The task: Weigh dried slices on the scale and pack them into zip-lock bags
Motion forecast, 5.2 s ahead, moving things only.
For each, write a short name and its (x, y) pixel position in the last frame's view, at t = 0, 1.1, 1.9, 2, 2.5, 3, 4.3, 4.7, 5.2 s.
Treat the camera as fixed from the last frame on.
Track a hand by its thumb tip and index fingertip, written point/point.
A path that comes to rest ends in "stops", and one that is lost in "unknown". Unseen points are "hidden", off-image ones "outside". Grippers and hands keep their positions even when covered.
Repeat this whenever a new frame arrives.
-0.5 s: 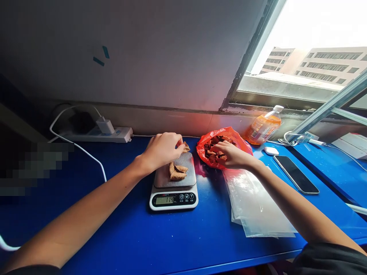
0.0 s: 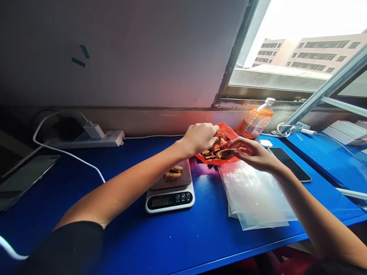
small dried slice: hidden hidden (204, 149) (188, 153) (172, 164) (172, 164) (172, 164) (172, 164) hidden
clear zip-lock bag: (254, 192) (254, 192) (254, 192) (254, 192) (254, 192) (254, 192) (257, 192) (203, 253) (107, 248)
left hand: (216, 139)/(214, 139) (204, 156)/(204, 155) (196, 150)/(194, 151) (185, 151)/(184, 152) (161, 153)/(167, 150) (132, 163)/(137, 157) (134, 169)/(140, 165) (132, 180)/(142, 172) (107, 170)/(106, 181)
right hand: (232, 153)/(229, 151) (218, 155)/(219, 157) (219, 170)/(218, 166) (219, 171)/(218, 167) (231, 166)/(229, 160) (249, 168)/(252, 159) (267, 167)/(267, 165) (220, 180)/(224, 181) (152, 194)/(150, 181)

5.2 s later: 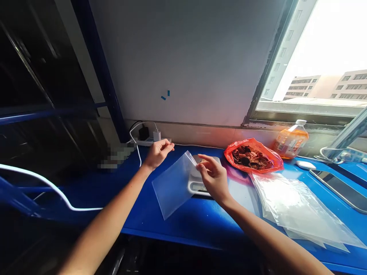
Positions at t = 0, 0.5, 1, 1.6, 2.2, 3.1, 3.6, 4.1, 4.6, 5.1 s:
bunch of tan dried slices: (209, 166) (209, 166) (209, 166) hidden hidden (207, 167) (197, 163) (189, 164) (177, 172) (165, 180)
clear zip-lock bag: (174, 183) (183, 161) (179, 159) (174, 161) (183, 169) (170, 171) (167, 167) (166, 171) (165, 172) (160, 175)
left hand: (175, 145)/(171, 153) (198, 168)/(192, 180) (197, 173)/(185, 182) (195, 174)/(181, 181) (198, 199)/(212, 167) (191, 179)/(192, 147) (191, 173)/(184, 141) (192, 173)/(189, 146) (193, 172)/(188, 145) (184, 161)/(175, 135)
right hand: (199, 165)/(197, 158) (197, 171)/(197, 162) (197, 175)/(195, 178) (200, 170)/(193, 163) (193, 190)/(196, 158) (206, 169)/(205, 166) (200, 151)/(198, 153) (186, 149)/(192, 162) (185, 162)/(188, 163) (184, 159)/(182, 164)

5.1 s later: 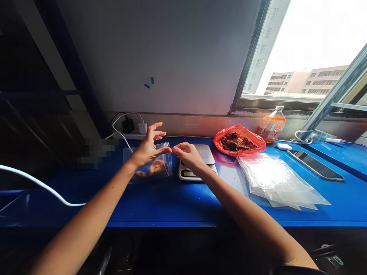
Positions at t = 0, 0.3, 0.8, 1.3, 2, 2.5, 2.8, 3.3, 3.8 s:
bunch of tan dried slices: (154, 168) (149, 169) (180, 166) (172, 183) (179, 192) (178, 175) (148, 171) (149, 170) (150, 167)
clear zip-lock bag: (148, 163) (138, 160) (174, 163) (171, 169) (177, 180) (175, 160) (153, 152) (158, 163) (157, 160)
brown dried slice: hidden hidden hidden hidden hidden hidden hidden (231, 140) (204, 139)
left hand: (174, 148)/(163, 122) (158, 131)/(160, 131) (164, 138)/(165, 134) (166, 140)/(164, 139) (176, 146)/(174, 144) (165, 137)/(165, 138) (142, 123)/(141, 124) (156, 143)/(158, 143) (166, 151)/(168, 153)
right hand: (174, 146)/(171, 152) (156, 166)/(158, 170) (182, 137)/(182, 139) (177, 145)/(176, 137) (180, 148)/(172, 143) (192, 138)/(190, 134) (227, 123)/(224, 119) (238, 143)/(235, 143) (206, 139)/(204, 139)

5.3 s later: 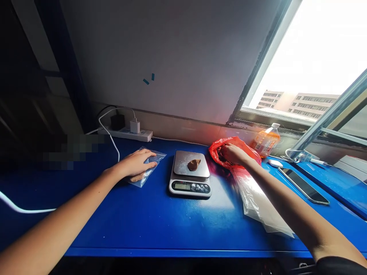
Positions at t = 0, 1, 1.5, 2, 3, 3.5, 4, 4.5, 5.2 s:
light brown dried slice: hidden hidden hidden hidden (230, 153) (203, 164) stops
clear zip-lock bag: hidden hidden hidden hidden hidden (270, 202) (270, 202) (270, 202) (259, 208)
clear zip-lock bag: hidden hidden hidden hidden hidden hidden hidden (269, 203) (260, 206)

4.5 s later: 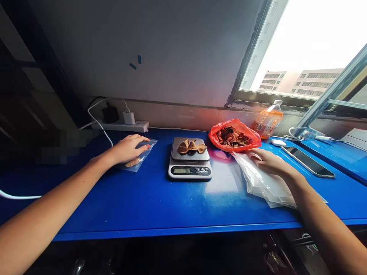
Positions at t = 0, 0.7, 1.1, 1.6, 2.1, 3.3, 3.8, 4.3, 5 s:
clear zip-lock bag: (268, 180) (259, 185) (149, 200) (131, 216) (135, 198) (154, 180) (136, 182) (134, 181) (134, 194)
clear zip-lock bag: (270, 182) (261, 184) (153, 205) (150, 180) (138, 206) (167, 158) (260, 169) (275, 187) (275, 187)
left hand: (149, 146)/(149, 141) (153, 146)/(156, 142) (141, 128)/(145, 128) (177, 185)/(171, 184) (171, 165)/(161, 168) (157, 134)/(164, 147) (161, 141)/(157, 143) (158, 142)/(156, 141) (166, 151)/(162, 149)
right hand: (252, 157)/(244, 156) (249, 148)/(242, 145) (181, 145)/(180, 138) (179, 157)/(178, 149) (173, 163)/(170, 164) (184, 143)/(184, 150) (271, 149)/(272, 150) (281, 146)/(290, 142) (171, 170)/(170, 159)

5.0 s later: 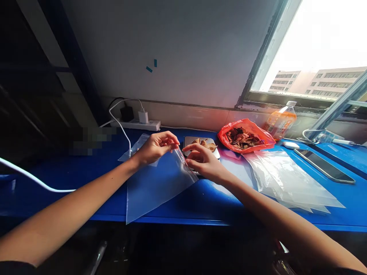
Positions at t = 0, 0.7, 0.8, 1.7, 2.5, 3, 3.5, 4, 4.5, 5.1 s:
brown dried slice: (204, 144) (204, 144) (204, 144) (204, 144) (204, 144) (202, 145) (200, 146) (197, 138) (182, 139) (159, 142)
tan dried slice: (196, 142) (196, 142) (196, 142) (196, 142) (196, 142) (195, 144) (194, 146) (191, 137) (178, 139) (158, 143)
light brown dried slice: (212, 147) (212, 147) (212, 147) (212, 147) (212, 147) (208, 147) (205, 146) (202, 139) (186, 141) (163, 143)
clear zip-lock bag: (158, 182) (164, 190) (164, 187) (167, 179) (165, 175) (173, 167) (162, 146) (160, 148) (158, 146) (157, 142)
left hand: (181, 148)/(177, 146) (184, 164)/(183, 163) (185, 163)/(184, 161) (187, 161)/(186, 160) (183, 164)/(190, 168) (185, 195)/(202, 152) (179, 160)/(179, 125) (180, 161)/(176, 126) (178, 152)/(168, 120) (180, 148)/(162, 117)
right hand: (186, 165)/(184, 155) (187, 164)/(188, 159) (188, 163)/(190, 159) (191, 158)/(196, 159) (185, 173)/(186, 170) (179, 180)/(184, 153) (192, 154)/(192, 141) (186, 142)/(191, 144) (172, 116)/(180, 129) (171, 143)/(174, 149)

